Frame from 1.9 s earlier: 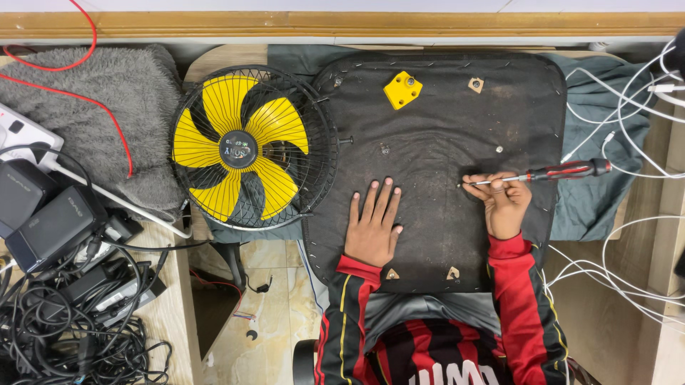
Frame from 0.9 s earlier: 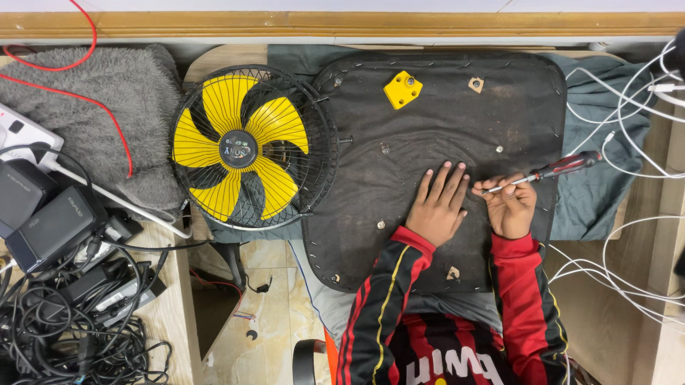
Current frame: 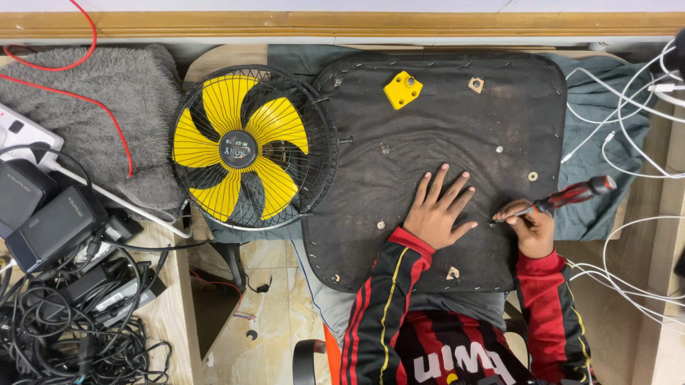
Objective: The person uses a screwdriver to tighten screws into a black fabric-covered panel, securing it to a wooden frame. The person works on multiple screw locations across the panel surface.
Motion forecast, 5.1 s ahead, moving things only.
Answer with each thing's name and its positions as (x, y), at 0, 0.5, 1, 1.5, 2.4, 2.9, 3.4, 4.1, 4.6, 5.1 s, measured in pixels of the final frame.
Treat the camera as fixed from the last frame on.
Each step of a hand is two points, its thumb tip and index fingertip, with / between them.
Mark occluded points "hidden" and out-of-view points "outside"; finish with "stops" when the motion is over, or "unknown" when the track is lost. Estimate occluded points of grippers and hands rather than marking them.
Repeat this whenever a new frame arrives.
red and black screwdriver: (550, 203) (548, 218) (546, 231) (546, 234) (610, 186) (567, 149) (543, 115) (557, 142) (570, 138) (547, 141)
left hand: (473, 224)/(470, 189) (473, 218)/(471, 188) (469, 214)/(470, 187) (466, 211)/(470, 187) (451, 197)/(441, 164) (418, 171)/(385, 139) (402, 167)/(380, 138) stops
right hand: (507, 214)/(506, 215) (509, 221)/(507, 222) (504, 226)/(505, 227) (500, 225)/(509, 224) (543, 167)/(553, 168) (517, 144)/(525, 145) (504, 137)/(515, 143) (509, 144)/(512, 144) (514, 143)/(522, 136) (508, 148)/(515, 142)

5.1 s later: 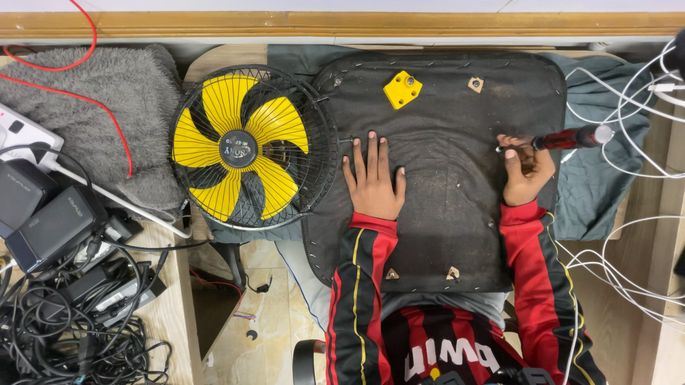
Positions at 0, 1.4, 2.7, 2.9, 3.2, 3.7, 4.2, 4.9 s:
red and black screwdriver: (548, 141) (530, 137) (558, 144) (557, 140) (500, 164) (437, 141) (409, 140) (399, 140)
right hand: (509, 148)/(515, 142) (509, 149)/(522, 135) (508, 150)/(519, 147) (504, 150)/(516, 147) (463, 154)/(473, 152) (401, 145)/(406, 141) (383, 148)/(393, 139) (392, 145)/(389, 138)

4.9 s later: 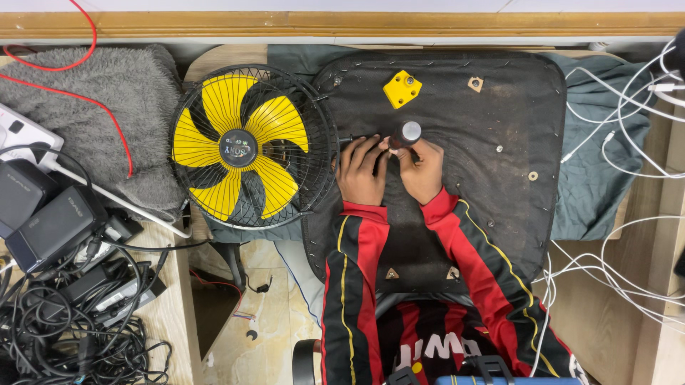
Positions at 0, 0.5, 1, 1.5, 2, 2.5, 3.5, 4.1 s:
red and black screwdriver: (399, 139) (404, 138) (405, 131) (412, 135) (405, 154) (415, 141) (407, 132) (410, 135)
left hand: (385, 153)/(382, 145) (384, 154)/(382, 146) (369, 161)/(378, 146) (375, 159)/(381, 148) (388, 155)/(383, 149) stops
right hand: (392, 145)/(390, 138) (388, 147)/(389, 139) (388, 146)/(396, 137) (401, 143)/(392, 141) (389, 163)/(401, 128) (397, 151)/(417, 126) (409, 146)/(415, 98) (421, 133)/(417, 108)

